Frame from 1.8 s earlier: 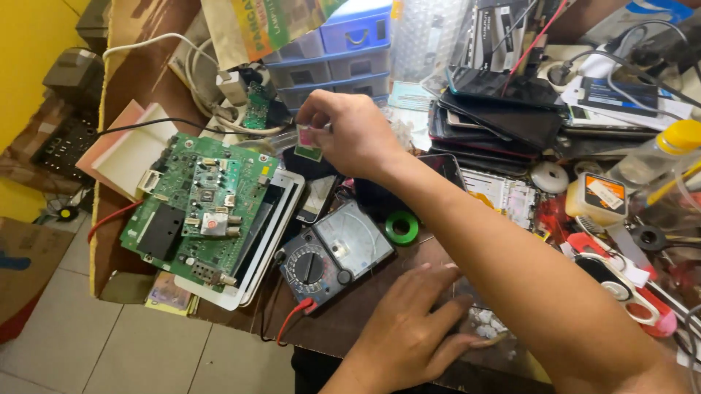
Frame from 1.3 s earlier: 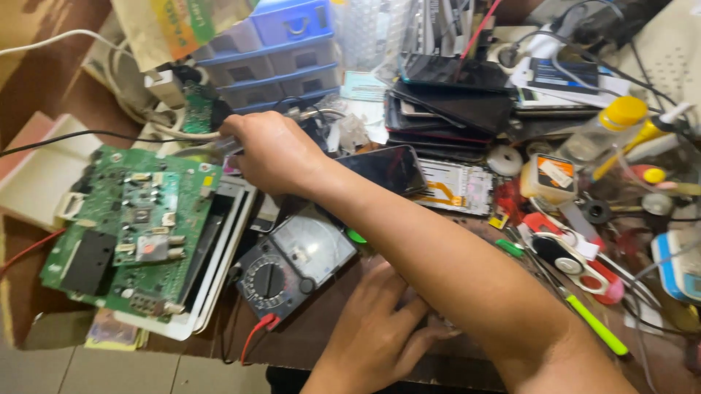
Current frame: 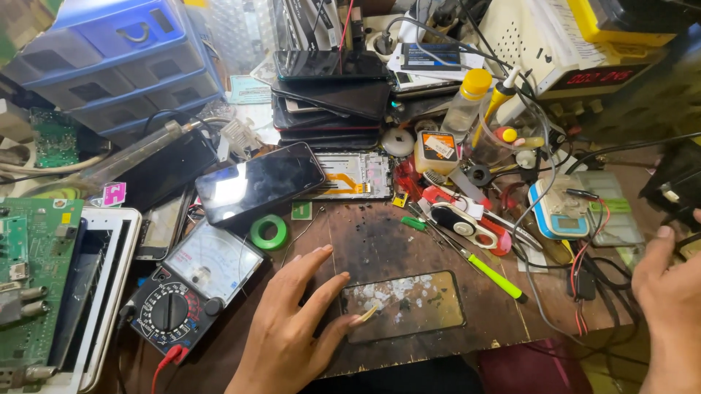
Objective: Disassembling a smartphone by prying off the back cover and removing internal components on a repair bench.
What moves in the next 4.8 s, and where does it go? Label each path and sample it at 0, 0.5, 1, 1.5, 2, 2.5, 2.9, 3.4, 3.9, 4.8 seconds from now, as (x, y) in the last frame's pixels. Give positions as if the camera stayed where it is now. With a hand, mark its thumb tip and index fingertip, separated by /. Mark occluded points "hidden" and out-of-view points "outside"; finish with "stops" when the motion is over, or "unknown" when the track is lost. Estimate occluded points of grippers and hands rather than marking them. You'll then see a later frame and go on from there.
blue Vivo smartphone: (261, 183) (261, 183) (261, 183) (228, 195) (240, 195) (336, 207) (345, 243) (325, 201) (283, 195) (358, 154)
translucent phone case: hidden hidden hidden hidden hidden (302, 217) (336, 274) (319, 193) (295, 200) (303, 200)
left hand: (357, 314)/(345, 277) (355, 315)/(342, 278) (355, 317)/(340, 280) (348, 314)/(334, 281) (347, 311)/(332, 279) (258, 276)/(298, 260) (317, 187)/(380, 205) (332, 206)/(341, 166) (328, 201)/(288, 158) (307, 187)/(298, 155)

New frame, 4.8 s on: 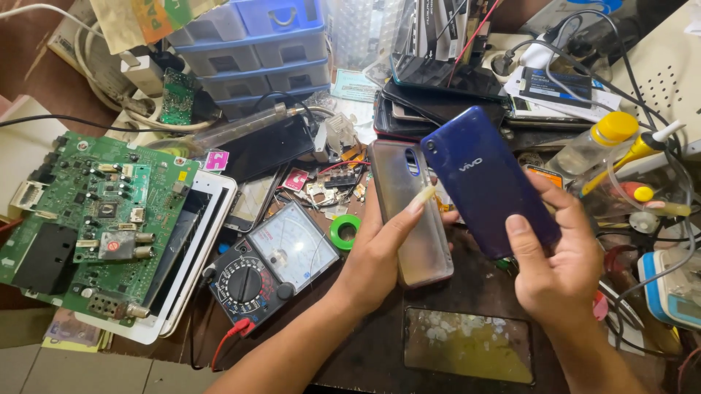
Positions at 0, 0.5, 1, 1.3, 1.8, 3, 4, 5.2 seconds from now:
blue Vivo smartphone: (490, 182) (534, 165) (547, 161) (544, 161) (503, 188) (465, 269) (511, 280) (442, 244)
translucent phone case: (410, 212) (335, 161) (274, 133) (264, 139) (272, 146) stops
left hand: (416, 201)/(404, 162) (328, 162)/(306, 138) (289, 138)/(261, 148) (269, 139)/(284, 152) (342, 163)/(354, 156) (372, 239)/(424, 229) (522, 317)/(499, 228) (444, 229)/(442, 213)
right hand: (515, 219)/(528, 179) (557, 205)/(579, 166) (569, 203)/(594, 165) (566, 203)/(589, 164) (539, 213)/(542, 173) (499, 298)/(490, 276) (559, 277)/(539, 271) (567, 264)/(572, 249)

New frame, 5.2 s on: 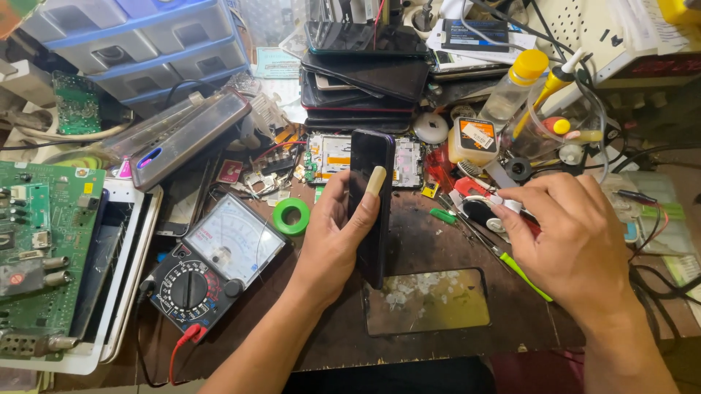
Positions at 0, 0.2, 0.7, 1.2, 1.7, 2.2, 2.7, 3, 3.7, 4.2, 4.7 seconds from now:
blue Vivo smartphone: (371, 208) (377, 210) (392, 222) (365, 266) (374, 266) (379, 269) (388, 276) (390, 271) (346, 241) (338, 219) (352, 204)
black key fob with ejector pin and rings: (480, 211) (482, 212) (507, 205) (461, 198) (448, 218) (448, 223) (440, 228) (436, 231) (425, 238) (412, 301) (425, 275)
left hand: (374, 193)/(376, 179) (379, 196)/(379, 181) (358, 185)/(391, 208) (399, 221)/(435, 245) (392, 208)/(434, 228) (404, 219)/(403, 241) (401, 218)/(389, 249) (395, 211)/(385, 242) (327, 184)/(393, 215) (302, 176)/(359, 200) (325, 172)/(353, 200)
right hand: (502, 207)/(505, 192) (471, 219)/(476, 188) (502, 210)/(500, 183) (457, 208)/(454, 180) (448, 230)/(440, 196) (446, 235)/(432, 199) (416, 237)/(413, 213) (421, 231)/(424, 228) (451, 214)/(448, 214) (388, 298)/(389, 290) (402, 261)/(406, 259)

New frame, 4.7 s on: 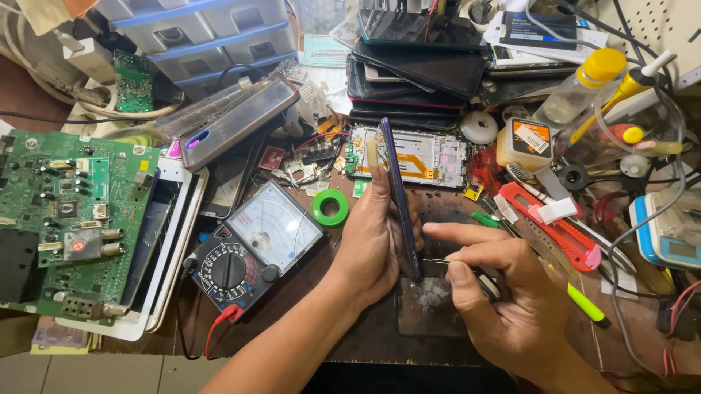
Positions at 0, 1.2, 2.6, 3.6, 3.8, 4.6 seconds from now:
blue Vivo smartphone: (400, 200) (409, 202) (415, 199) (414, 198) (413, 198) (401, 188)
black key fob with ejector pin and rings: (486, 283) (495, 272) (525, 286) (508, 281) (506, 281) (493, 276)
left hand: (375, 165)/(400, 196) (389, 168)/(426, 175) (402, 178)/(396, 192) (402, 177)/(394, 206) (400, 176)/(396, 203) (426, 195)/(399, 187)
right hand: (455, 265)/(459, 263) (464, 253)/(470, 253) (492, 270)/(493, 267) (476, 260)/(480, 264) (474, 262)/(479, 263) (467, 250)/(475, 253)

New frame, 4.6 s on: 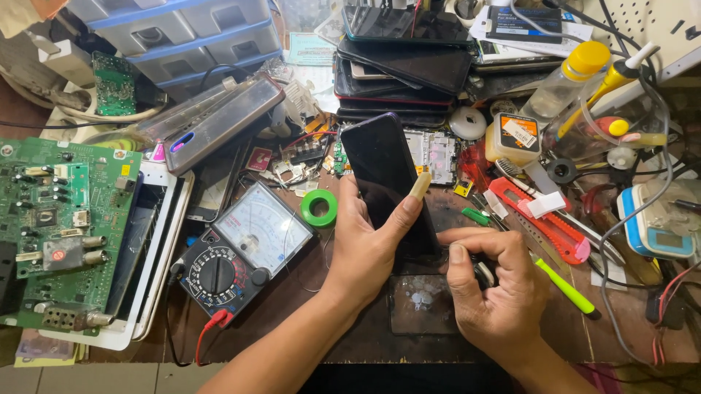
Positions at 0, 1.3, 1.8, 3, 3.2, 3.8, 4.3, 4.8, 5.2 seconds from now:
blue Vivo smartphone: (389, 186) (385, 178) (385, 178) (387, 180) (386, 180) (383, 181) (377, 178) (380, 183) (382, 183)
black key fob with ejector pin and rings: (483, 273) (511, 250) (509, 248) (506, 257) (498, 265) (555, 236) (593, 216) (549, 233) (553, 243)
left hand: (414, 192)/(388, 185) (411, 194)/(375, 196) (413, 197)/(378, 193) (419, 199)/(377, 166) (420, 199)/(375, 160) (418, 203)/(351, 165) (395, 186)/(326, 164) (393, 174)/(370, 147) (399, 177)/(375, 154)
right hand: (456, 247)/(465, 250) (468, 228)/(482, 226) (466, 226)/(480, 225) (473, 229)/(492, 232) (465, 234)/(473, 235) (455, 215)/(458, 226) (554, 190)/(564, 196) (513, 213)/(544, 204) (452, 231)/(447, 202)

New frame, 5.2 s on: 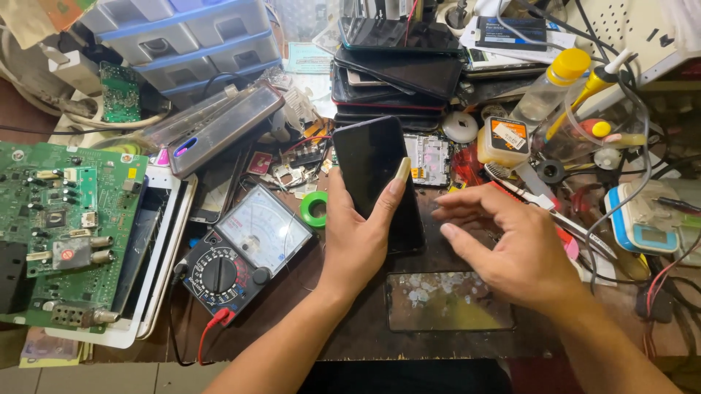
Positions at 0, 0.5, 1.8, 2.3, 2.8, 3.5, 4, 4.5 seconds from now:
blue Vivo smartphone: (379, 184) (388, 185) (375, 181) (368, 177) (357, 173) (367, 176) (386, 192) (408, 205)
black key fob with ejector pin and rings: (541, 237) (545, 251) stops
small SIM card tray: hidden hidden (421, 228) (424, 217) (423, 210) (424, 214) (432, 215) hidden
left hand: (395, 177)/(372, 157) (407, 190)/(377, 183) (394, 177)/(368, 167) (385, 173)/(361, 160) (374, 169)/(347, 158) (383, 173)/(355, 160) (392, 176)/(380, 167) (410, 188)/(398, 182)
right hand: (447, 230)/(442, 202) (434, 237)/(427, 196) (428, 227)/(429, 223) (430, 212)/(429, 211) (431, 209)/(431, 210) (429, 208)/(433, 205) (462, 181)/(459, 177) (430, 258)/(428, 181)

